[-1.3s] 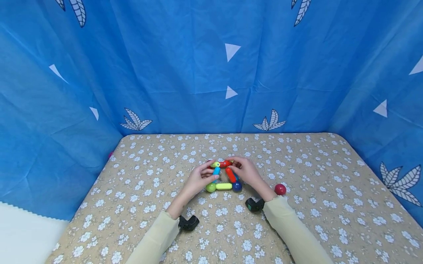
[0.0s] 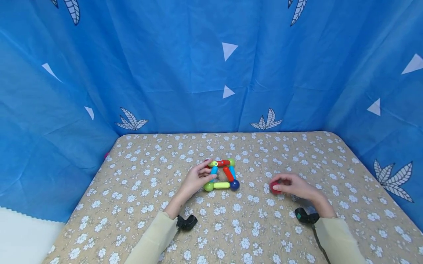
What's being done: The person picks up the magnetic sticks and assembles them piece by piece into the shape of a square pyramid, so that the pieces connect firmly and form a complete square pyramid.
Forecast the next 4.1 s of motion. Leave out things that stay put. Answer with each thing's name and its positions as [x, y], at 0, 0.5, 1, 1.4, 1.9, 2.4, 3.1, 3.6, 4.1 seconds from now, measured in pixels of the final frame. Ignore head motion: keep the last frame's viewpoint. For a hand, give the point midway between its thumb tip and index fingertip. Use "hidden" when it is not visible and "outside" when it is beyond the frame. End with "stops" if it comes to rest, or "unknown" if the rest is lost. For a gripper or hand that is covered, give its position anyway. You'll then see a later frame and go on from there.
red magnetic ball: [275, 188] [250, 164] [227, 159] [222, 160] [221, 162] stops
right hand: [273, 185] [251, 162] [227, 155] [222, 158] [220, 161] [230, 165] [226, 173] [227, 173] [232, 168]

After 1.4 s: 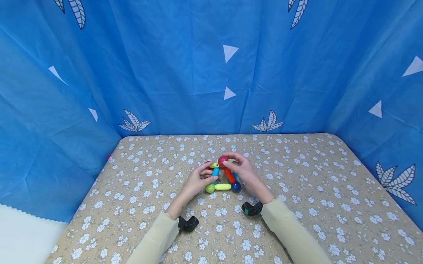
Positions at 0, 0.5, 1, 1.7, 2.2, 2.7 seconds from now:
right hand: [223, 159] [222, 162] [231, 166] [228, 174] [228, 175] [233, 170]

